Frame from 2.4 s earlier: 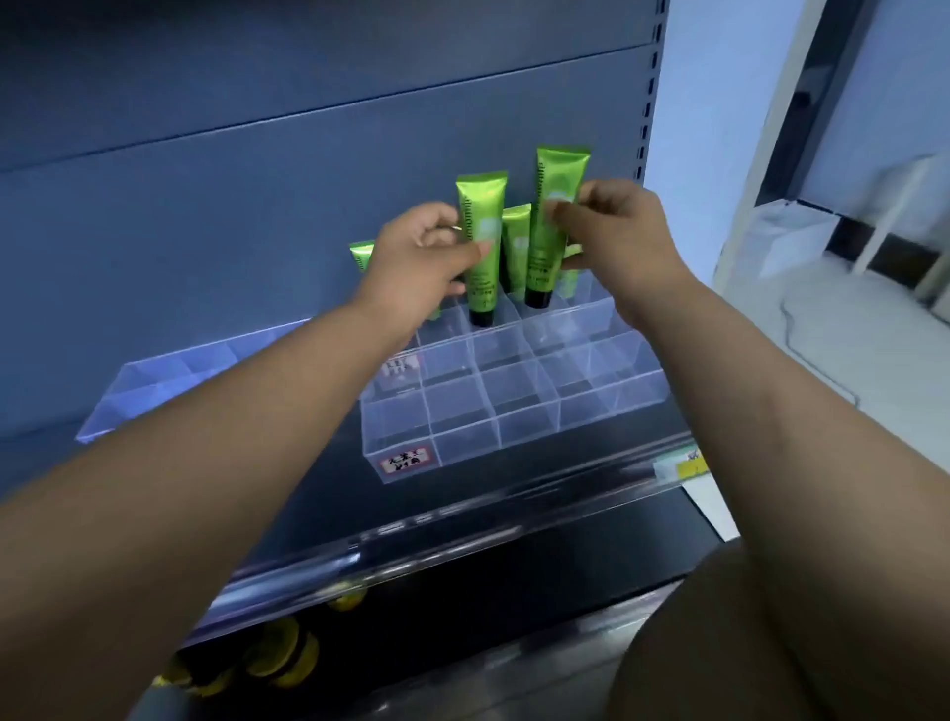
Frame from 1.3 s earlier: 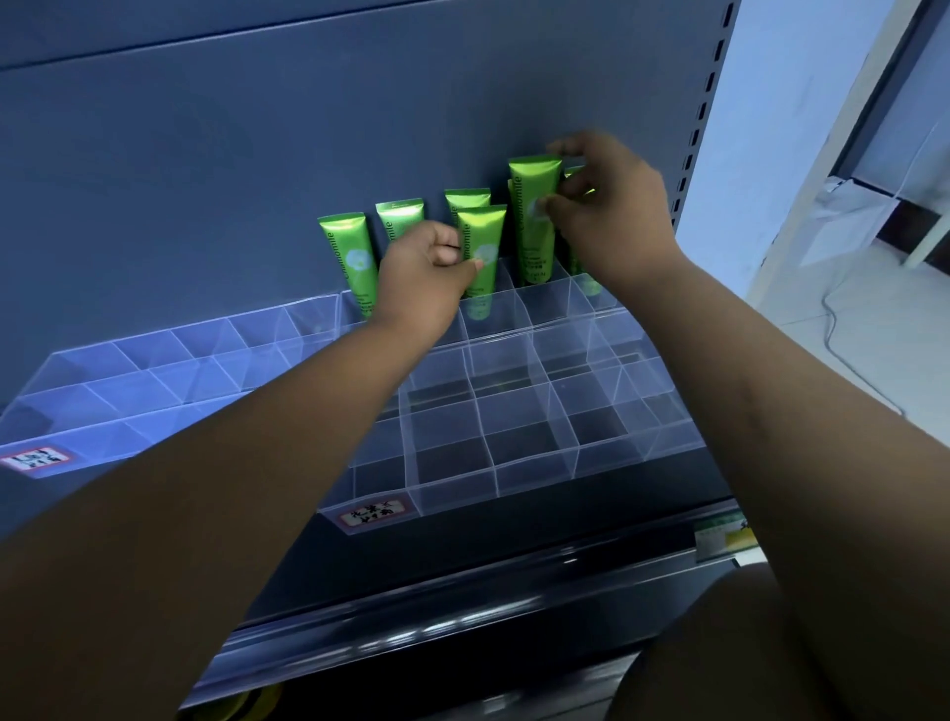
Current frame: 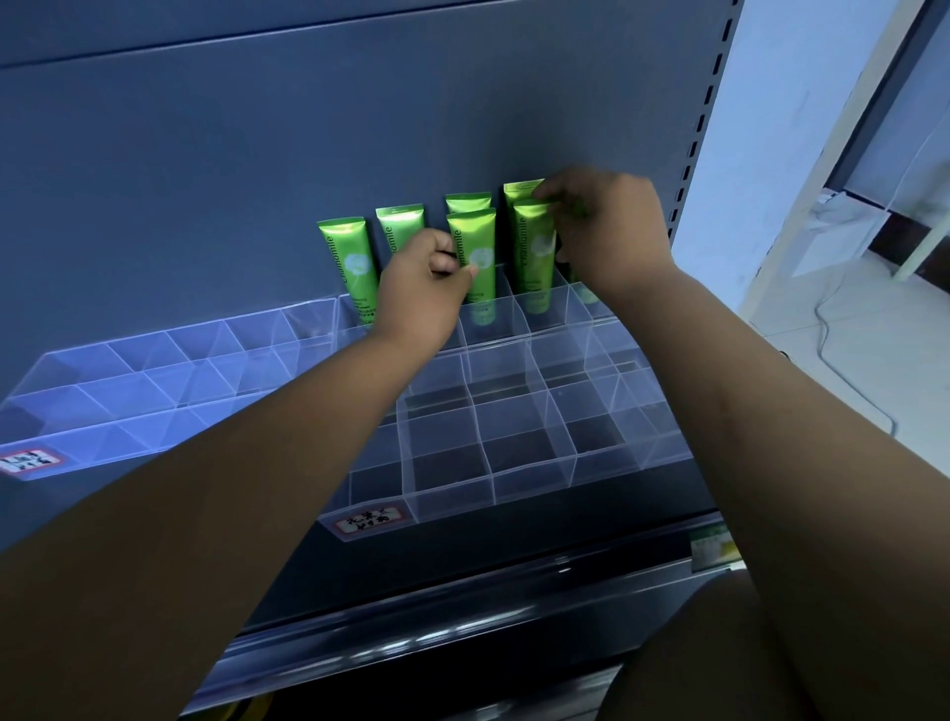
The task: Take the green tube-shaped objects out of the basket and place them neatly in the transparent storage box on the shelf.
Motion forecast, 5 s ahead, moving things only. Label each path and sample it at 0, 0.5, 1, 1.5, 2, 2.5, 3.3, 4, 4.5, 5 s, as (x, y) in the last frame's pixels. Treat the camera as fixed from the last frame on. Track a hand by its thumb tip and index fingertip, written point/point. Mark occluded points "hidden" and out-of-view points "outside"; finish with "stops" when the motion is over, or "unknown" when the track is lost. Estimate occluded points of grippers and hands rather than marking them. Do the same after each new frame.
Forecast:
green tube with black cap: (536, 254) (537, 254) (520, 253) (496, 250) stops
green tube with black cap: hidden hidden hidden hidden hidden hidden outside outside outside (87, 368)
left hand: (470, 267)/(454, 260) (469, 269)/(458, 264) (460, 249)/(433, 234) outside unknown
right hand: (572, 209)/(540, 196) (566, 210)/(538, 188) (525, 216)/(528, 203) (19, 412)/(87, 305) unknown

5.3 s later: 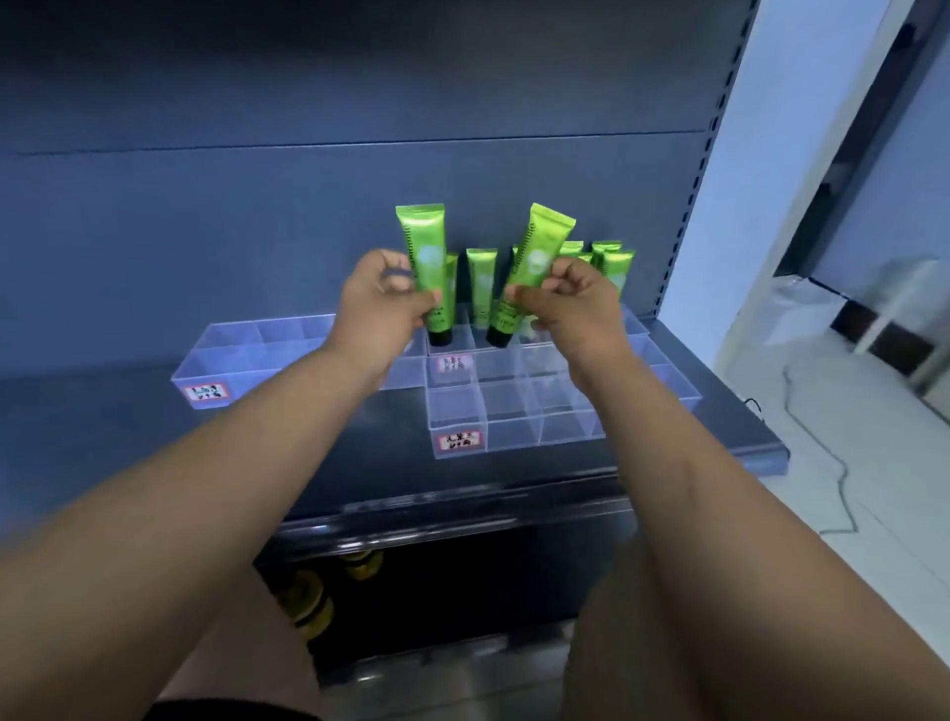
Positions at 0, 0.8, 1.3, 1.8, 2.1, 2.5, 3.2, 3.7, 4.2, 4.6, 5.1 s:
green tube with black cap: (427, 272) (440, 277) (437, 289) (442, 299) (442, 298) (442, 298) (442, 288) stops
green tube with black cap: (528, 272) (502, 254) (486, 278) (482, 297) (484, 296) (486, 296) (484, 287) stops
left hand: (437, 299)/(413, 275) (444, 295)/(426, 280) (442, 312)/(424, 299) (446, 319)/(429, 305) (446, 317)/(430, 305) (447, 319)/(430, 305) (429, 278)/(407, 265) (111, 438)/(48, 403) outside outside outside
right hand: (507, 298)/(543, 290) (502, 264)/(514, 210) (495, 263)/(486, 239) (499, 279)/(485, 259) (509, 278)/(487, 253) (507, 279)/(489, 252) (459, 271)/(467, 254) (180, 397)/(211, 345) outside outside outside

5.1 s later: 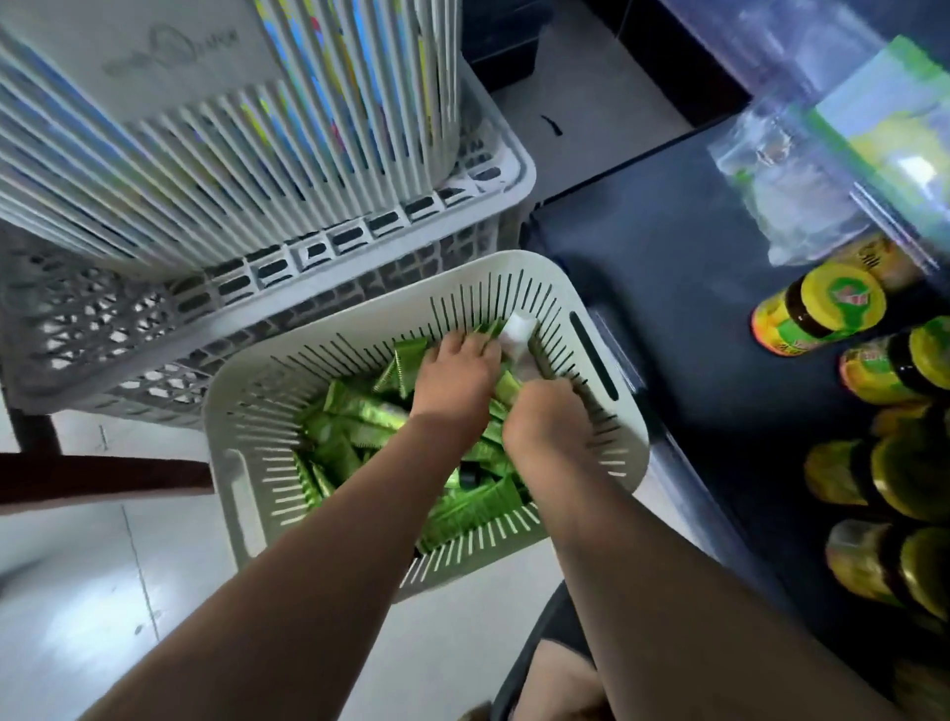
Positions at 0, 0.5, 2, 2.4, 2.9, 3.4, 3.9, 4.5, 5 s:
left hand: (469, 378)/(487, 349) (440, 394)/(433, 379) unknown
right hand: (544, 384)/(545, 389) (519, 369)/(542, 378) unknown

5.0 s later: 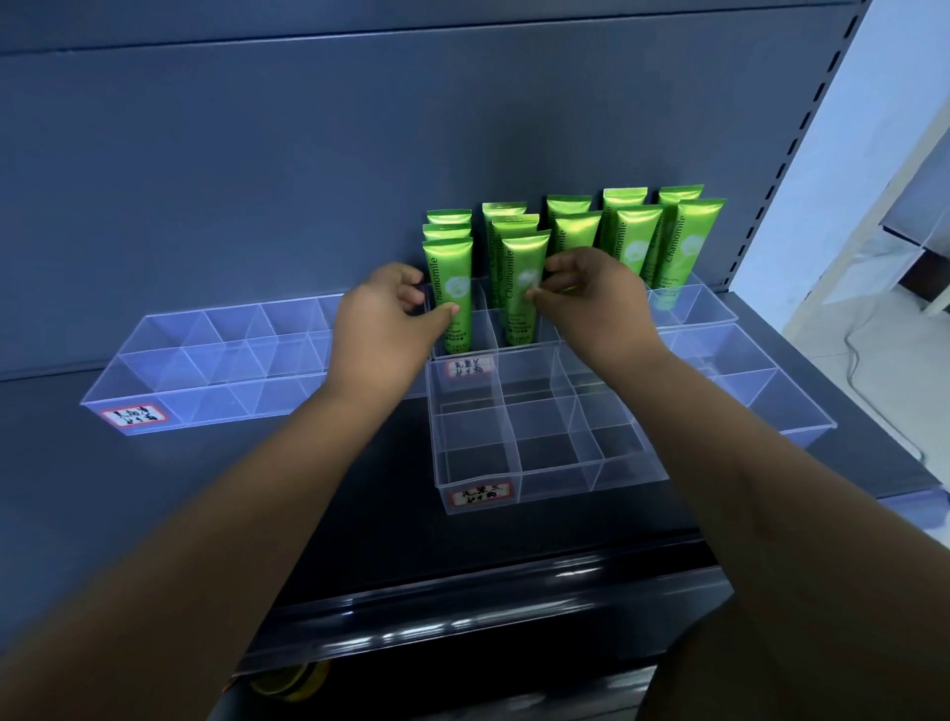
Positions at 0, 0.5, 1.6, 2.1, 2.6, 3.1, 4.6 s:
green tube with black cap: (521, 287) (545, 295) stops
green tube with black cap: hidden hidden hidden hidden outside outside (345, 342)
green tube with black cap: hidden hidden hidden hidden outside outside (472, 331)
left hand: (453, 303)/(421, 283) (375, 306)/(315, 257) outside outside outside outside (369, 360)/(318, 310)
right hand: (533, 289)/(547, 269) (442, 329)/(463, 286) outside outside outside outside (492, 365)/(489, 317)

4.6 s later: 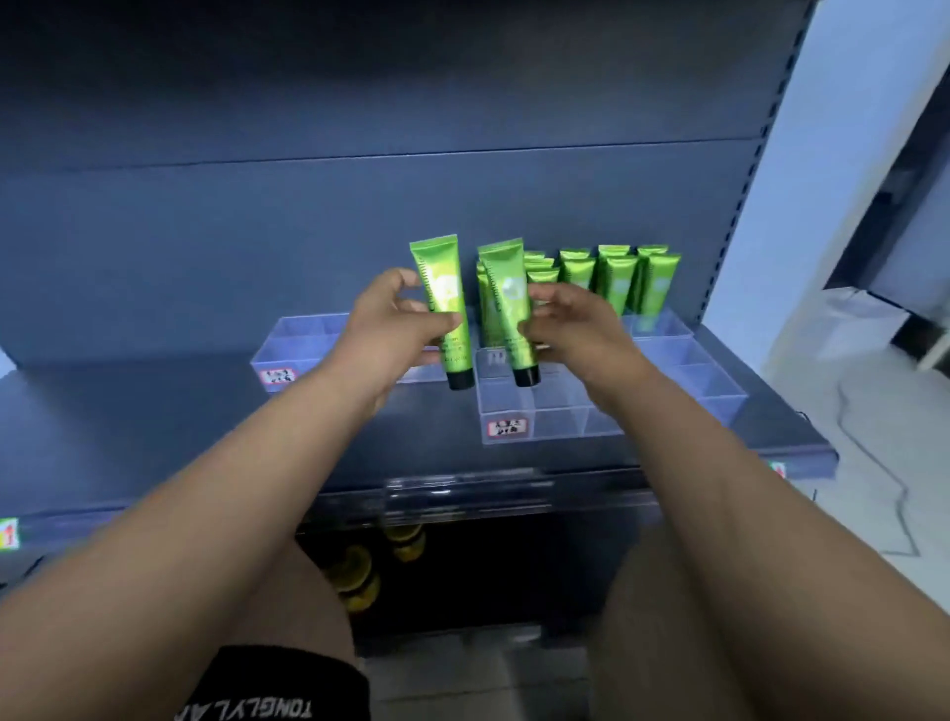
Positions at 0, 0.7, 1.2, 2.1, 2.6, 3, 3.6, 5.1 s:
green tube with black cap: (445, 309) (570, 274) (591, 279) (586, 297) (581, 304) (578, 302) (581, 303) hidden
green tube with black cap: (511, 309) (620, 268) (636, 271) (624, 302) (625, 300) (626, 301) (623, 300) hidden
left hand: (457, 319)/(433, 293) (574, 257)/(568, 239) (605, 264)/(590, 248) (599, 287)/(585, 265) (593, 287)/(579, 266) (590, 286)/(576, 265) (589, 282)/(578, 261) outside
right hand: (520, 329)/(520, 301) (630, 271)/(625, 260) (641, 264)/(640, 262) (627, 298)/(636, 289) (631, 297)/(639, 289) (632, 295)/(640, 287) (634, 301)/(636, 294) outside

